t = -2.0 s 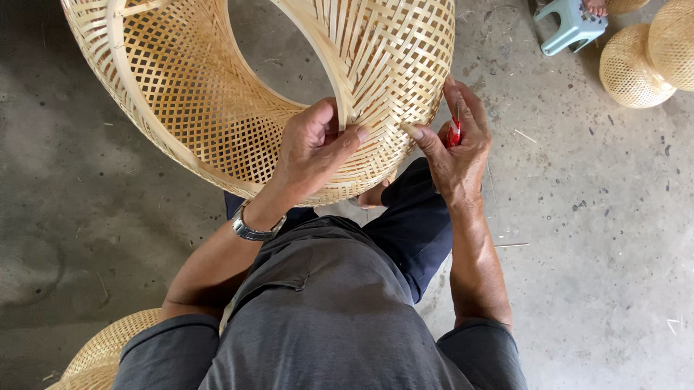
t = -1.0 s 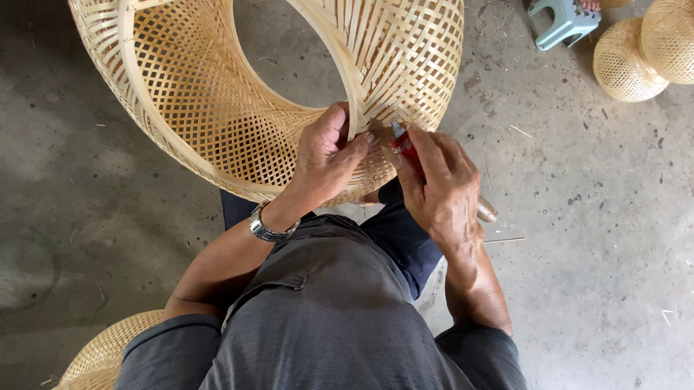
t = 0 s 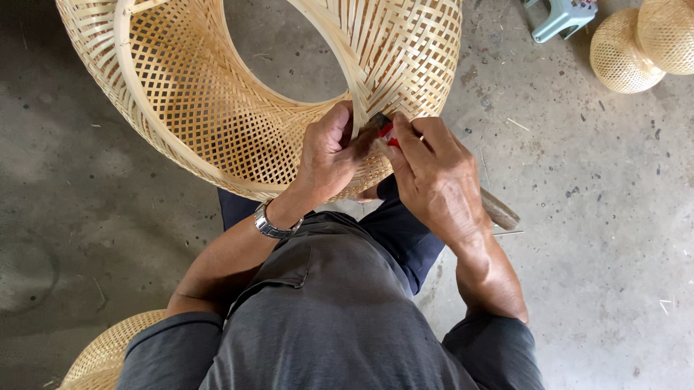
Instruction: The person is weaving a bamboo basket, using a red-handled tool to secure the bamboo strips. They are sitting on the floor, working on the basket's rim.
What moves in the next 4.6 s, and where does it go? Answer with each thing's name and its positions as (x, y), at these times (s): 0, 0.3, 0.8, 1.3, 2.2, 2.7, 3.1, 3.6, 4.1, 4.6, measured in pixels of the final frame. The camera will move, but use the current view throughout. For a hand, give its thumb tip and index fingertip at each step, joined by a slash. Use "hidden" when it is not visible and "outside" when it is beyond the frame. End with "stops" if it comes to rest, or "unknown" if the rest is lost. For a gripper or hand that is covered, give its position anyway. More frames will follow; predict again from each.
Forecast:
large woven bamboo basket: (249, 91) (257, 93) (253, 90) (256, 92) (258, 96) (259, 97) (266, 98) stops
knife with red wrap and wooden handle: (397, 139) (396, 148) (408, 148) (398, 151) (407, 138) (408, 128) (425, 115) (426, 114) (404, 122) (396, 115)
left hand: (376, 130)/(375, 113) (373, 128)/(374, 109) (371, 131)/(372, 110) (365, 127)/(368, 111) (361, 124)/(362, 117) (362, 125)/(360, 119) (366, 128)/(363, 128) (364, 127)/(362, 121) (365, 127)/(362, 124) (371, 128)/(370, 123)
right hand: (383, 147)/(397, 118) (386, 152)/(395, 124) (390, 156)/(391, 127) (385, 158)/(397, 126) (374, 139)/(382, 105) (396, 130)/(379, 101) (389, 130)/(393, 92) (387, 128)/(388, 95) (377, 132)/(375, 109) (379, 120)/(383, 107)

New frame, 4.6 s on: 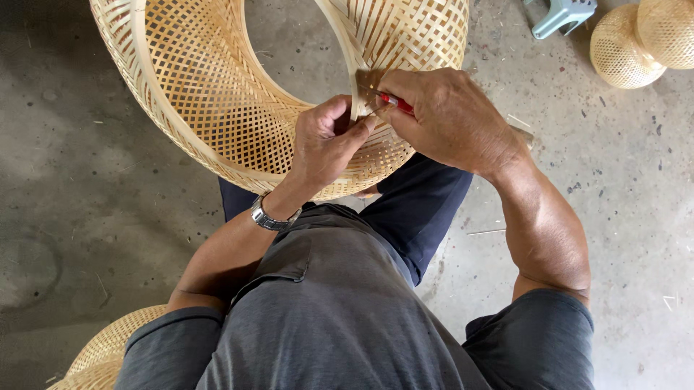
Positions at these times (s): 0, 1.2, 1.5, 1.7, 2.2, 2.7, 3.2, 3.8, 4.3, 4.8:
large woven bamboo basket: (268, 91) (276, 93) (262, 80) (256, 79) (254, 78) (256, 79) (257, 78) (252, 72) (249, 75) (254, 80)
knife with red wrap and wooden handle: (401, 105) (435, 115) (419, 133) (404, 138) (398, 127) (396, 128) (391, 126) (385, 123) (398, 128) (411, 135)
left hand: (375, 118)/(373, 113) (376, 119)/(376, 106) (372, 111)/(373, 96) (372, 110)/(374, 88) (372, 110)/(374, 93) (371, 113)/(373, 93) (370, 113)/(369, 88) (364, 111)/(368, 86) (364, 113)/(367, 88) (370, 120)/(371, 97)
right hand: (384, 109)/(388, 96) (402, 123)/(416, 87) (414, 136)/(426, 97) (399, 146)/(413, 108) (396, 139)/(405, 109) (389, 139)/(399, 111) (392, 143)/(397, 115) (385, 138)/(391, 109) (385, 140)/(399, 105) (395, 128)/(389, 100)

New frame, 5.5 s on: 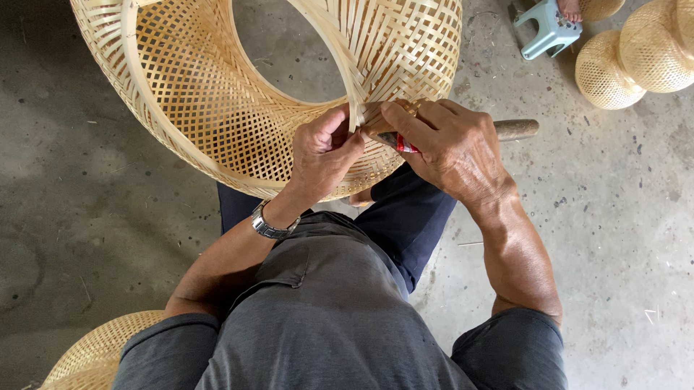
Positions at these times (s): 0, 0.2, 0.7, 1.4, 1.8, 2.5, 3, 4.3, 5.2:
large woven bamboo basket: (258, 91) (262, 93) (262, 91) (266, 95) (257, 80) (249, 79) stops
knife with red wrap and wooden handle: (408, 143) (408, 136) (403, 138) (443, 147) (431, 145) (433, 148) (418, 189) (406, 153) (406, 154)
left hand: (367, 130)/(369, 114) (368, 131)/(369, 112) (371, 132)/(372, 113) (360, 102)/(360, 78) (368, 109)/(359, 87) (372, 115)/(364, 80) (367, 114)/(360, 82) (371, 121)/(366, 89) (371, 120)/(366, 92)
right hand: (394, 140)/(389, 106) (382, 139)/(380, 113) (377, 140)/(374, 120) (406, 138)/(450, 85) (394, 139)/(437, 87) (421, 127)/(420, 103) (426, 171)/(411, 166) (400, 153)/(407, 144) (399, 151)/(405, 150)

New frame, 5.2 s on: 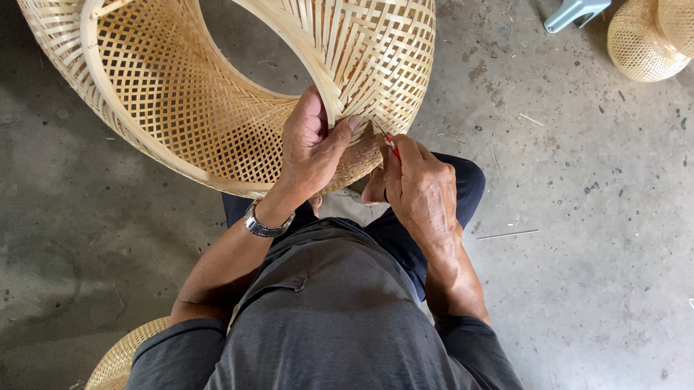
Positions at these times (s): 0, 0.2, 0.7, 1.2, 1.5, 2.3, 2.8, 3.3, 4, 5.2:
knife with red wrap and wooden handle: (396, 151) (394, 151) (392, 148) (395, 150) (394, 154) (391, 147) (401, 151) (401, 143) (390, 118) (383, 129)
left hand: (356, 118)/(347, 89) (357, 117)/(348, 89) (359, 117)/(352, 89) (355, 118)/(349, 89) (355, 117)/(347, 86) (356, 116)/(347, 86) (353, 115)/(344, 86) (353, 102)/(346, 89) (359, 113)/(352, 91) (356, 112)/(352, 92)
right hand: (388, 149)/(395, 147) (388, 152)/(392, 147) (385, 148)/(393, 152) (388, 147)/(395, 144) (387, 152)/(396, 155) (387, 148)/(394, 147) (389, 149)/(394, 144) (404, 146)/(399, 130) (378, 130)/(404, 94) (373, 141)/(390, 110)

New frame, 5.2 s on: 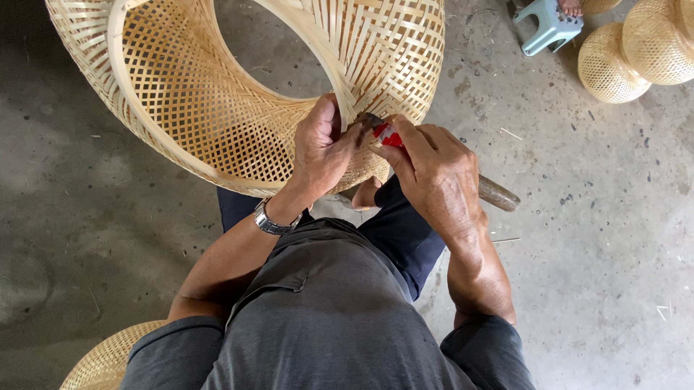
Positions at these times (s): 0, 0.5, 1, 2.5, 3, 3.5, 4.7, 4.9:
large woven bamboo basket: (240, 87) (242, 89) (251, 93) (259, 96) stops
knife with red wrap and wooden handle: (391, 136) (384, 134) (404, 151) (390, 125) (395, 124) (391, 145) (385, 160) (383, 163)
left hand: (363, 121)/(361, 101) (359, 121)/(357, 108) (355, 124)/(354, 108) (349, 117)/(344, 103) (351, 115)/(345, 103) (346, 121)/(346, 102) (349, 119)/(344, 109) (347, 120)/(346, 111)
right hand: (382, 147)/(398, 119) (375, 147)/(393, 118) (372, 146)/(379, 112) (380, 123)/(364, 110) (380, 123)/(366, 107) (381, 136)/(364, 111) (372, 160)/(374, 115) (366, 163)/(368, 117)

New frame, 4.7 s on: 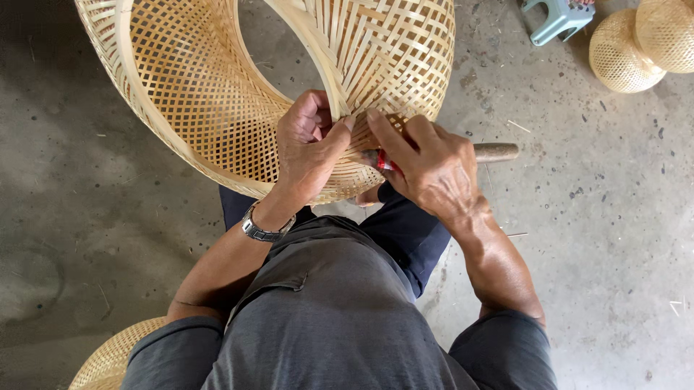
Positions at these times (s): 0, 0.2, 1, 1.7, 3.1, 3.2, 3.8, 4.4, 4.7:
knife with red wrap and wooden handle: (388, 161) (386, 164) (427, 137) (403, 140) (389, 138) (387, 135) (385, 130) stops
left hand: (351, 119)/(346, 109) (349, 121)/(347, 111) (365, 126)/(359, 109) (372, 128)/(367, 112) (369, 126)/(369, 107) (367, 126)/(367, 107) (365, 130)/(366, 104) (359, 128)/(362, 103) (361, 122)/(363, 100)
right hand: (375, 161)/(376, 116) (368, 164)/(371, 118) (421, 142)/(437, 108) (398, 150)/(414, 124) (387, 150)/(400, 124) (385, 147)/(399, 120) (375, 169)/(396, 124) (384, 149)/(389, 122) (368, 176)/(392, 126)

